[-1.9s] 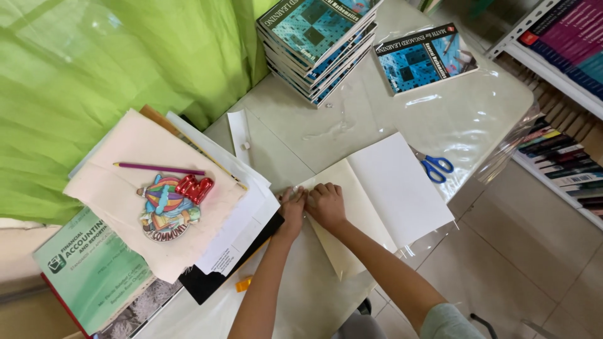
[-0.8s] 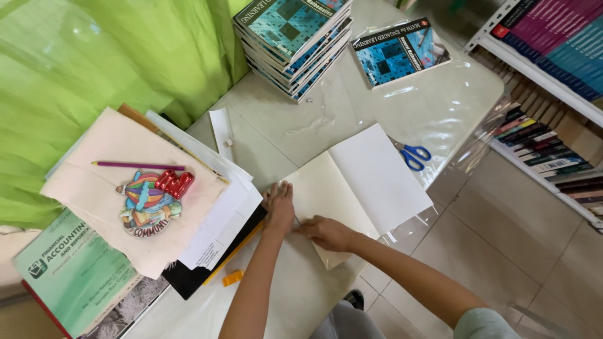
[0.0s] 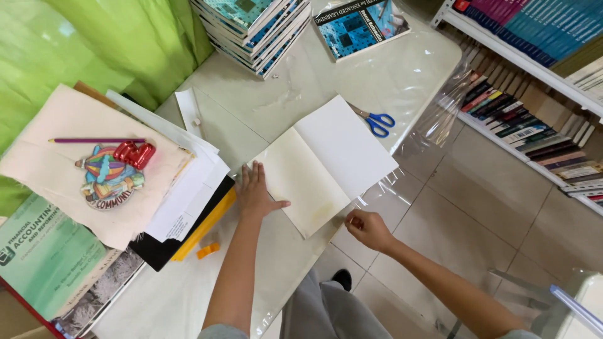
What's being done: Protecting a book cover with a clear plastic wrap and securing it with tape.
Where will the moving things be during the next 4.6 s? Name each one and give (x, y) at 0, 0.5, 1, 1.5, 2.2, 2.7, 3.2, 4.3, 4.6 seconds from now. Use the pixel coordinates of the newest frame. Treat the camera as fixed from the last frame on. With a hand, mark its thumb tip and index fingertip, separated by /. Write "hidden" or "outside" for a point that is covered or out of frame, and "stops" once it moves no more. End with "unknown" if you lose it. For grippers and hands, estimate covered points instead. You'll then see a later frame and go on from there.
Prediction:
left hand: (288, 208)/(259, 163) (289, 212)/(257, 171) (291, 215)/(258, 171) (292, 215)/(259, 172) (290, 217)/(259, 175) (289, 216)/(254, 176) (272, 161)/(254, 158) (273, 165)/(261, 161) (284, 170)/(259, 156)
right hand: (348, 223)/(348, 221) (340, 251)/(338, 252) (342, 239)/(339, 244) (361, 214)/(364, 220) (295, 159)/(293, 151) (285, 160)/(276, 143) (285, 156)/(274, 146) stops

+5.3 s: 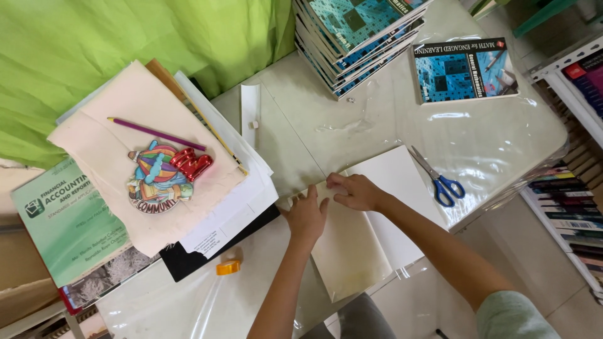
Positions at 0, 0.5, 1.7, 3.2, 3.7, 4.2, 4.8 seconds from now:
left hand: (324, 200)/(314, 192) (312, 196)/(307, 197) (311, 202)/(313, 205) (308, 202)/(309, 199) (309, 216)/(306, 198) (307, 218)/(306, 206) (307, 219)/(307, 205)
right hand: (337, 198)/(331, 184) (328, 186)/(333, 183) (332, 193)/(333, 191) (335, 202)/(325, 195) (342, 215)/(330, 199) (341, 216)/(327, 204) (332, 210)/(330, 201)

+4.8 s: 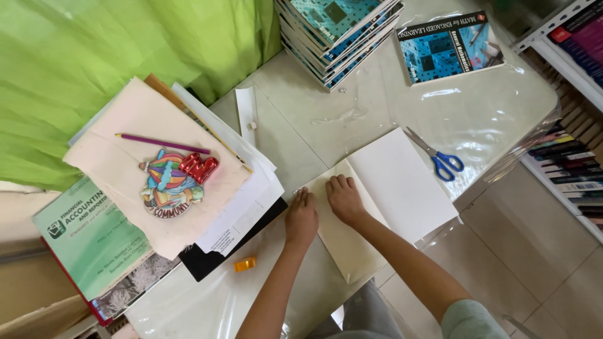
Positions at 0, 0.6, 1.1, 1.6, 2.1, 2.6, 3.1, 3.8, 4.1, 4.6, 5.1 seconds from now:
left hand: (311, 207)/(310, 195) (312, 209)/(311, 188) (310, 206)/(305, 189) (309, 196)/(312, 190) (309, 197)/(312, 186) (313, 192)/(313, 189) (313, 190)/(313, 190) (315, 190)/(313, 190) (315, 192)/(312, 190) (314, 201)/(314, 197) (314, 214)/(311, 212)
right hand: (334, 195)/(332, 187) (325, 214)/(325, 206) (346, 198)/(347, 194) (358, 194)/(361, 192) (348, 195)/(344, 187) (319, 201)/(320, 194) (320, 198)/(320, 195) (318, 196)/(319, 192) (320, 194)/(322, 191) (324, 190)/(327, 189) (320, 197)/(320, 194)

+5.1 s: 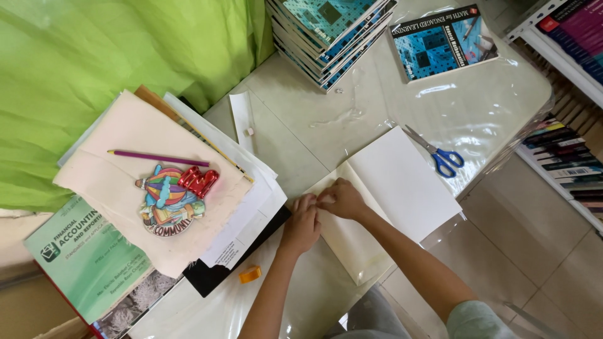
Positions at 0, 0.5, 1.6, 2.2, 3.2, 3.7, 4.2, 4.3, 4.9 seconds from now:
paperback textbook in clear plastic wrap: (379, 203) (378, 206) (380, 212) (397, 198) (412, 179) (412, 189) (402, 184) (400, 178) (405, 191)
left hand: (318, 221)/(315, 218) (313, 227)/(312, 216) (316, 239)/(312, 231) (341, 241)/(329, 211) (394, 200)/(393, 174) (390, 199)/(371, 154) (377, 187)/(375, 166) (380, 188)/(377, 171) (401, 179)/(398, 178)
right hand: (323, 202)/(323, 198) (331, 215)/(323, 193) (363, 232)/(357, 223) (439, 241)/(433, 229) (452, 202)/(463, 195) (449, 205)/(452, 196) (448, 196)/(447, 192) (452, 191)/(445, 184) (438, 236)/(433, 200)

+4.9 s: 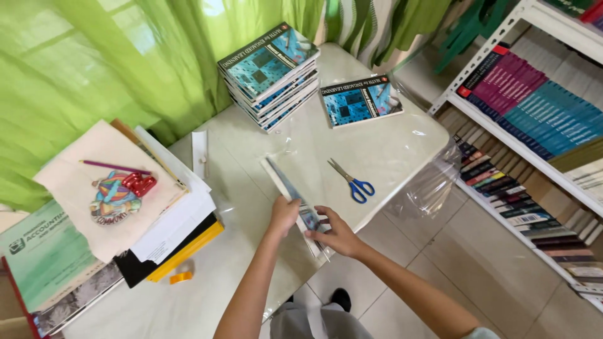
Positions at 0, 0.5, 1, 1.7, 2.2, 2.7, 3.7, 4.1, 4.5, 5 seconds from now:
paperback textbook in clear plastic wrap: (296, 205) (306, 199) (312, 200) (293, 213) (288, 226) stops
left hand: (299, 198)/(300, 199) (309, 191)/(296, 180) (315, 192)/(302, 180) (255, 213)/(257, 203) (244, 226)/(243, 221) (260, 233)/(227, 223) (309, 222)/(288, 191) (313, 227)/(315, 193) (313, 227)/(337, 191) (312, 227)/(334, 187)
right hand: (308, 236)/(315, 212) (315, 219)/(315, 201) (324, 212)/(324, 203) (343, 213)/(341, 216) (335, 223)/(341, 225) (334, 225)/(342, 229) (339, 194)/(339, 197) (336, 176)/(337, 177) (336, 175)/(338, 177) (338, 172)/(338, 172)

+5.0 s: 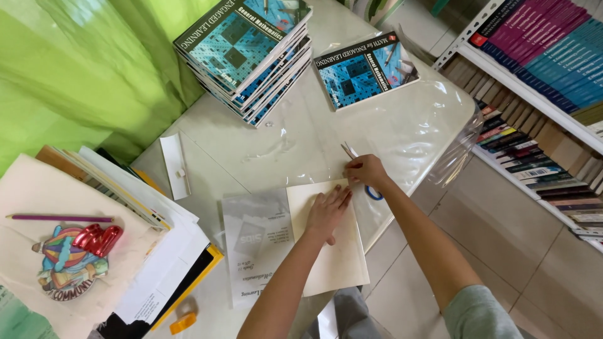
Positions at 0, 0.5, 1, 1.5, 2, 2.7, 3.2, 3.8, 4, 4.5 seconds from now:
right hand: (349, 171)/(348, 169) (344, 173)/(348, 168) (346, 178)/(348, 171) (345, 176)/(351, 169) (345, 176)/(346, 170) (348, 179)/(349, 175) (350, 183)/(347, 178) (352, 184)/(346, 168) (349, 179)/(345, 163) (347, 179)/(344, 164)

